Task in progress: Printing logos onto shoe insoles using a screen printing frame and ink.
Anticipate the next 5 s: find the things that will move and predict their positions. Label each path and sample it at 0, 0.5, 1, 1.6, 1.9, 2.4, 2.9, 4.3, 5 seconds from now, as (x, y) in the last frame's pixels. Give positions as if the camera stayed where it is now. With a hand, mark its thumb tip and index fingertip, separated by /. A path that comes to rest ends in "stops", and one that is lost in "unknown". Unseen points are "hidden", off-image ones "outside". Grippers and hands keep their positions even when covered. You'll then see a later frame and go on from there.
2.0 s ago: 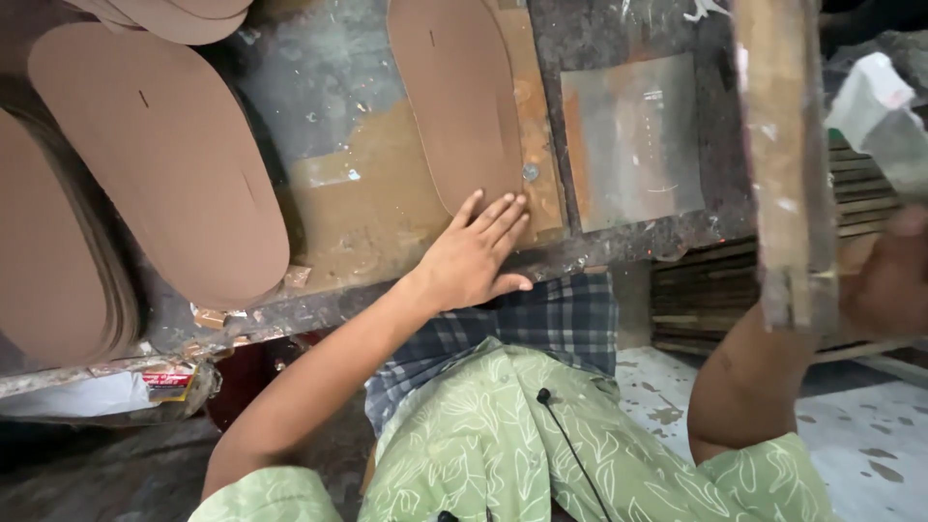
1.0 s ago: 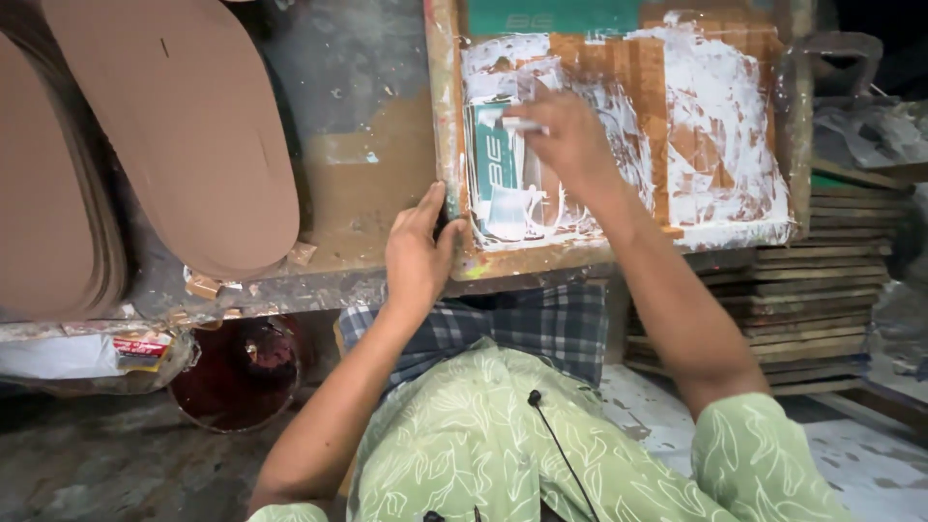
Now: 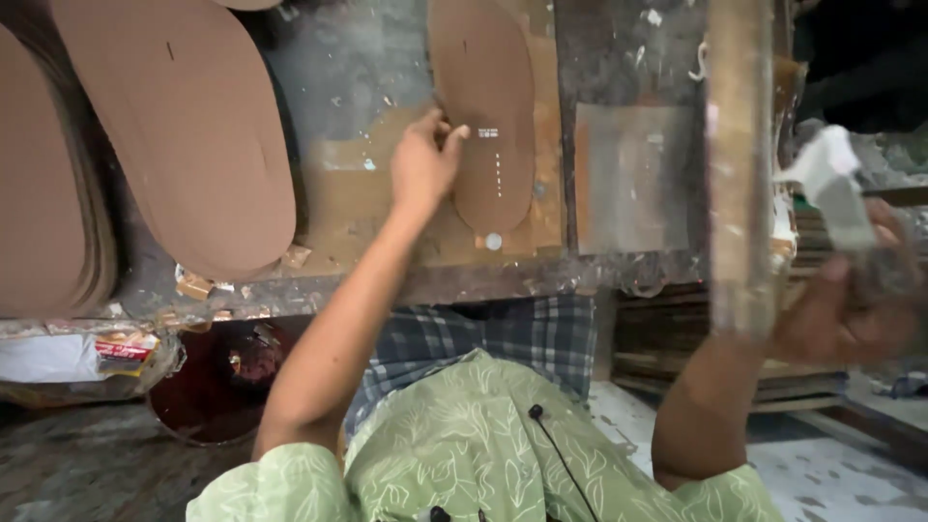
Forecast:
wooden screen printing frame: (742, 152) hidden hidden (824, 223) (674, 136) (630, 127) (638, 125) (834, 155) (799, 202)
ink-covered squeegee: (838, 188) hidden hidden (915, 217) (652, 195) (528, 241) (539, 133) hidden (890, 208)
brown insole: (186, 130) (186, 130) (372, 140) (523, 117) (492, 75) hidden hidden hidden hidden
brown insole: hidden hidden (221, 130) (221, 130) (221, 130) (221, 130) (221, 130) (221, 130) (484, 94)
left hand: (457, 125)/(446, 117) (299, 6)/(278, 11) (429, 241)/(426, 194) (565, 289)/(557, 214) (523, 224)/(513, 171) (477, 206)/(454, 184) (472, 217)/(457, 185) (281, 13)/(257, 21) (569, 222)/(547, 160)

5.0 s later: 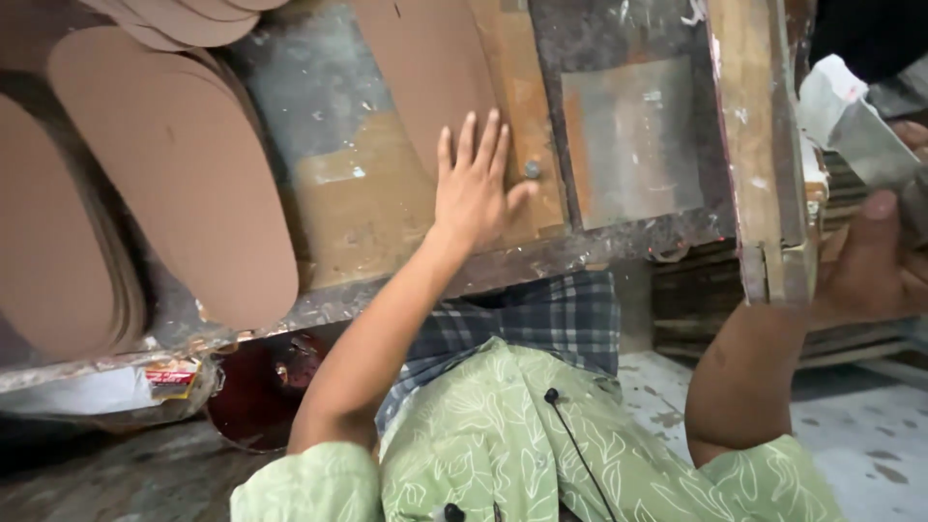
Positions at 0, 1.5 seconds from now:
wooden screen printing frame: (757, 138) (601, 89)
ink-covered squeegee: (856, 128) (491, 125)
left hand: (536, 197)/(502, 136) (446, 222)/(421, 181)
right hand: (885, 187)/(876, 148) (495, 139)/(478, 127)

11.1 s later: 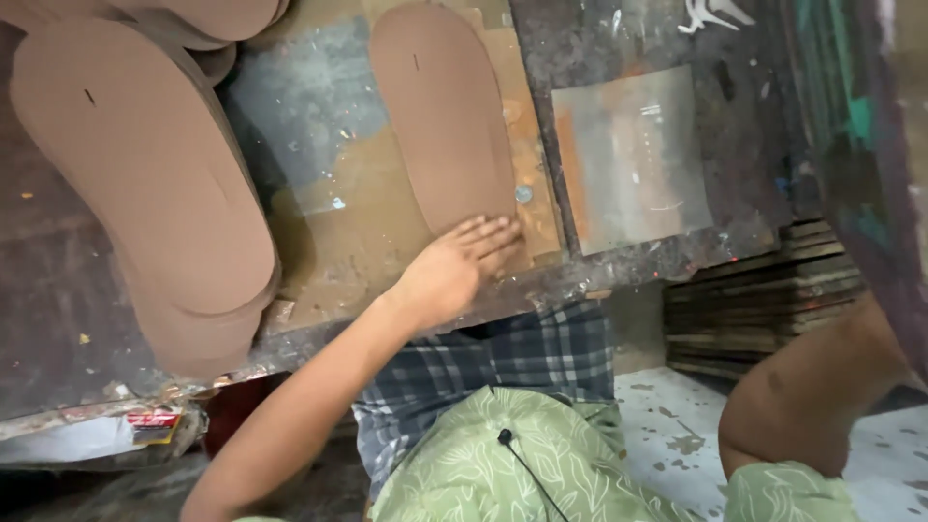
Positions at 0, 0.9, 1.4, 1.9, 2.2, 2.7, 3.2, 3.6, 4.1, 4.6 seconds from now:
wooden screen printing frame: (863, 145) (546, 140) (541, 132) (507, 135) (512, 141) (535, 166) (547, 122) (673, 177) (670, 153) (501, 166)
ink-covered squeegee: hidden (497, 173) (513, 225) (456, 274) (497, 259) (529, 236) (530, 250) (789, 209) (778, 219) (527, 276)
brown insole: (447, 123) hidden hidden hidden hidden hidden (317, 149) (403, 170) (395, 170) (275, 189)
left hand: (489, 273)/(515, 236) (400, 232)/(380, 200) (416, 229)/(384, 194) (353, 255)/(320, 231) (369, 267)/(335, 242) (389, 271)/(348, 243) (410, 252)/(371, 209) (462, 266)/(472, 225) (453, 288)/(468, 251) (382, 332)/(371, 262)
right hand: (854, 236)/(864, 197) (539, 169)/(507, 165) (510, 244)/(523, 203) (475, 295)/(448, 271) (504, 271)/(492, 248) (534, 252)/(533, 231) (554, 257)/(550, 229) (813, 265)/(795, 220) (767, 244)/(761, 194) (557, 284)/(550, 249)

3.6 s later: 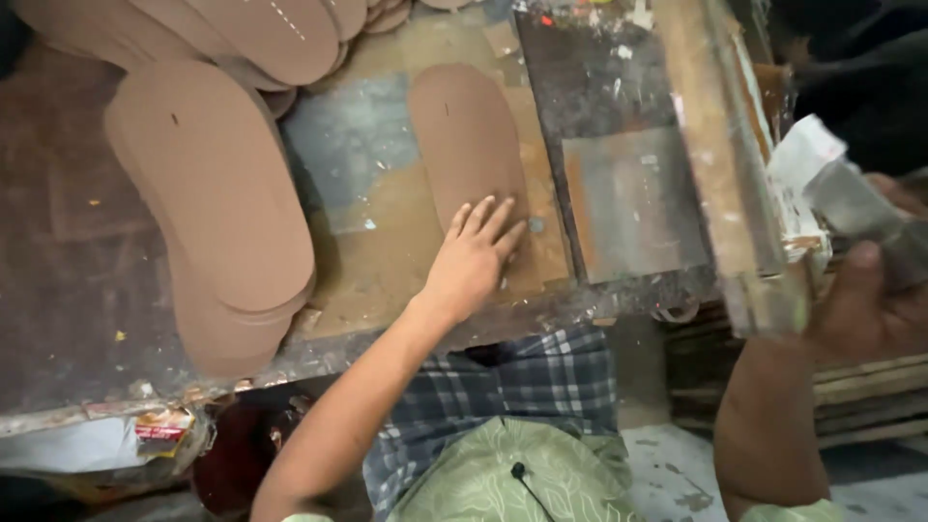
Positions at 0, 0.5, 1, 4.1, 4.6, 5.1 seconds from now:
wooden screen printing frame: (728, 160) (739, 130) (589, 138) hidden (769, 206) (586, 145)
ink-covered squeegee: (834, 186) (834, 184) (594, 243) hidden (843, 177) (516, 279)
brown insole: (468, 152) (454, 155) (385, 150) hidden hidden hidden
brown insole: (215, 186) (215, 186) (215, 186) (441, 138) (463, 162) hidden
left hand: (513, 246)/(525, 207) (498, 270)/(513, 235) (469, 284)/(457, 223) (537, 248)/(505, 190) (556, 329)/(529, 253) (441, 261)/(413, 229)
right hand: (856, 232)/(839, 195) (824, 206)/(820, 164) (621, 251)/(620, 218) unknown

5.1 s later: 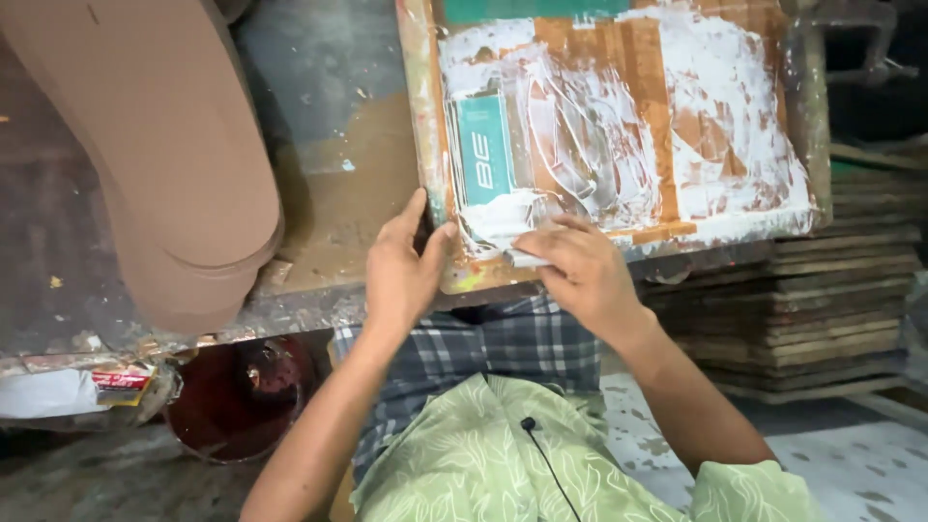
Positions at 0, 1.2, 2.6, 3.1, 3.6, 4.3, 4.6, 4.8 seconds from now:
wooden screen printing frame: (616, 113) (771, 157) hidden hidden (819, 187) (819, 200) (803, 203) (816, 207)
ink-covered squeegee: (528, 252) (861, 152) hidden hidden (919, 165) (920, 172) (911, 183) (916, 183)
brown insole: (152, 123) (152, 123) (416, 107) (499, 119) (483, 77) (473, 83) (487, 112) (495, 131)
left hand: (450, 227)/(422, 192) (444, 129)/(429, 123) (506, 231)/(496, 173) (594, 258)/(562, 174) (583, 208)/(546, 128) (580, 214)/(545, 132) (584, 250)/(555, 163) (579, 281)/(560, 195)
right hand: (545, 254)/(525, 232) (860, 265)/(874, 228) unknown

